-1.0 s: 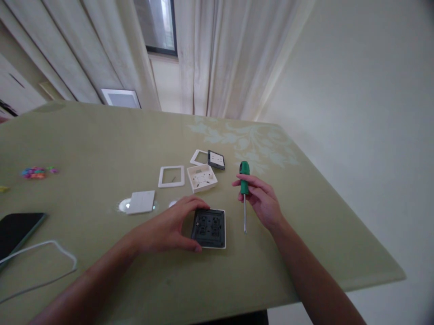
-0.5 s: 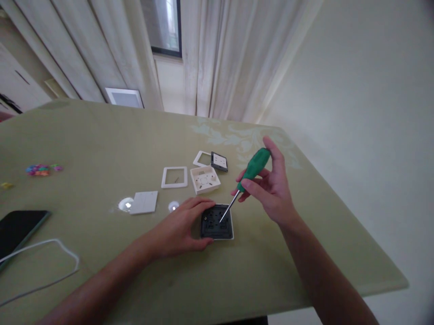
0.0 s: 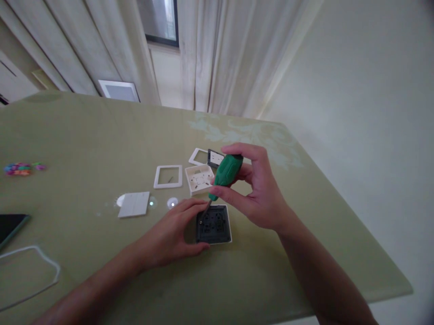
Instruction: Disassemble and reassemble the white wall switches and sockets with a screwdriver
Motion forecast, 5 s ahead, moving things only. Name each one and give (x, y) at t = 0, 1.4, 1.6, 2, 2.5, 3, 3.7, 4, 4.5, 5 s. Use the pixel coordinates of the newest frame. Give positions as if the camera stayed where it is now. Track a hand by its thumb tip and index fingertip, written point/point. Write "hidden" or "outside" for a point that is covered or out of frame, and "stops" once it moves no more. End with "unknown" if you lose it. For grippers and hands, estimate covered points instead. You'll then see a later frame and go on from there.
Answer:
green-handled screwdriver: (222, 181) (215, 207) (212, 206) (205, 210) (204, 212) (206, 209) (214, 217) (215, 208) (212, 198) (212, 212)
left hand: (205, 243)/(211, 206) (209, 243)/(215, 211) (208, 242)/(214, 210) (209, 242)/(213, 216) (209, 241)/(214, 214) (208, 239)/(213, 212) (209, 242)/(215, 213) (209, 241)/(213, 212) (209, 243)/(212, 215) (205, 242)/(214, 217)
right hand: (212, 195)/(222, 152) (214, 217)/(198, 186) (218, 212)/(196, 185) (211, 216)/(187, 188) (208, 210)/(189, 190) (206, 219)/(189, 198) (196, 229)/(204, 207) (212, 211)/(196, 185) (195, 207)/(197, 188) (216, 227)/(188, 202)

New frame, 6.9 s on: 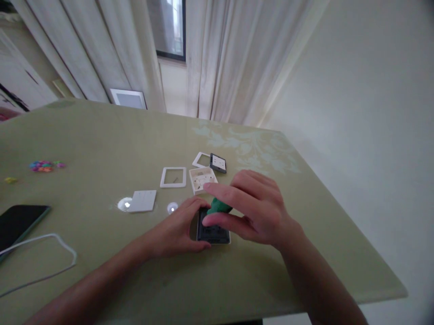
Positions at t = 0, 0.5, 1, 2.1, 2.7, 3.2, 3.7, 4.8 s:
green-handled screwdriver: (217, 207) (216, 207) (218, 203) (216, 200) (218, 204) (218, 196) (219, 205) (212, 205)
right hand: (215, 211)/(203, 187) (215, 214)/(201, 186) (218, 207)/(204, 185) (220, 205)/(201, 173) (207, 214)/(205, 184) (217, 203)/(196, 174) (206, 208)/(201, 195) (213, 214)/(193, 184)

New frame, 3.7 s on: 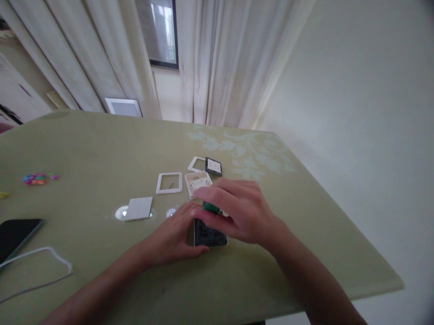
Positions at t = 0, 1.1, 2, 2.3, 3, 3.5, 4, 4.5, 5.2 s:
green-handled screwdriver: (210, 208) (203, 208) (245, 184) stops
white square switch frame: (170, 182) (170, 182) (170, 182) (173, 182) (166, 195) stops
right hand: (198, 212)/(193, 199) (204, 217)/(184, 189) (263, 175)/(262, 184) (265, 176)/(263, 184) (263, 175)/(261, 184) (264, 175)/(263, 184) stops

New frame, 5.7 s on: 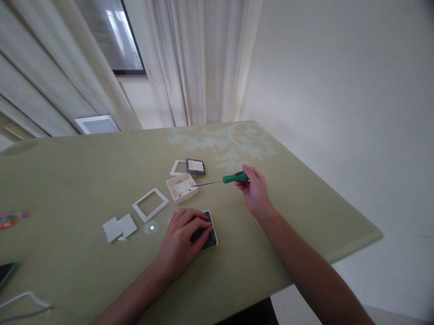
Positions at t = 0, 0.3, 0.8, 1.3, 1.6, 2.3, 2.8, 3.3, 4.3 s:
green-handled screwdriver: (227, 180) (227, 180) (227, 180) (229, 180) (240, 193) (202, 184) (196, 189) (190, 189) (195, 196)
small metal screw: hidden hidden hidden (209, 228) (205, 225) (197, 217) (196, 219) hidden hidden
left hand: (208, 225)/(210, 228) (209, 226)/(211, 229) (206, 227)/(211, 228) (211, 240)/(210, 213) (206, 241)/(210, 217) (201, 238)/(197, 206) stops
right hand: (242, 164)/(244, 173) (242, 164)/(245, 174) (243, 164)/(245, 173) (246, 163)/(246, 171) (253, 158)/(248, 164) (197, 167)/(195, 167) (190, 174)/(187, 173) (186, 194)/(177, 180) (187, 205)/(179, 183)

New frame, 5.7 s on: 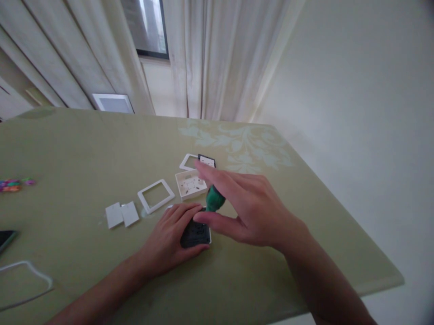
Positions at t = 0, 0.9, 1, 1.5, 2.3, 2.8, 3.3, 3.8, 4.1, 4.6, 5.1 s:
green-handled screwdriver: (214, 200) (220, 202) (220, 200) (214, 197) (214, 197) (214, 198) (202, 199) (220, 202) (218, 197) (231, 202) (223, 171)
dark switch module in white box: (196, 229) (196, 229) (196, 228) (196, 228) (196, 228) (196, 229) (196, 228) (196, 228) (195, 227) (194, 225) (179, 215)
left hand: (204, 241)/(204, 210) (204, 241)/(204, 210) (204, 241)/(204, 210) (204, 241)/(204, 209) (204, 241)/(204, 210) (198, 242)/(203, 209) (199, 241)/(202, 209) (199, 241)/(204, 210) (199, 242)/(204, 208) (198, 236)/(207, 211) (170, 201)/(186, 190)
right hand: (202, 207)/(196, 179) (204, 205)/(198, 189) (204, 201)/(206, 185) (205, 208)/(192, 172) (207, 206)/(191, 174) (205, 202)/(195, 179) (208, 201)/(186, 178) (196, 208)/(217, 202) (197, 208)/(202, 189) (218, 187)/(235, 196) (235, 177)/(244, 156)

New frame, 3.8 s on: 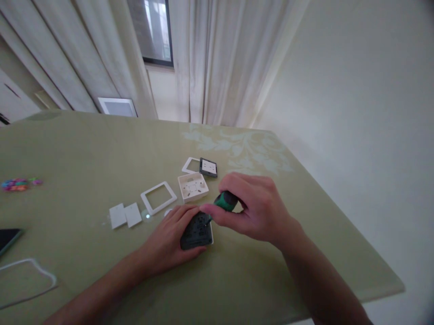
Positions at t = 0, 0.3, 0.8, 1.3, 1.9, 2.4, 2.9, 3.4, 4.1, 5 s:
green-handled screwdriver: (223, 202) (221, 198) (234, 202) (228, 173) (209, 178) (234, 166) (235, 168) (242, 171) (239, 193) (237, 195)
dark switch module in white box: (197, 230) (197, 229) (196, 227) (181, 216) (172, 208) (202, 253) (195, 245) (195, 245) (197, 250) (201, 249)
left hand: (200, 243)/(206, 212) (200, 243)/(206, 210) (199, 237)/(209, 212) (174, 202)/(189, 191) (162, 199)/(177, 186) (207, 264)/(219, 232) (189, 210)/(197, 208) (187, 211)/(196, 210) (199, 235)/(209, 235) (205, 239)/(214, 242)
right hand: (202, 208)/(221, 202) (203, 207)/(207, 189) (223, 188)/(238, 197) (239, 178)/(247, 159) (220, 164)/(220, 168) (250, 140)/(246, 154) (254, 139)/(251, 153) (265, 142)/(259, 155) (252, 176)/(251, 186) (251, 177)/(248, 187)

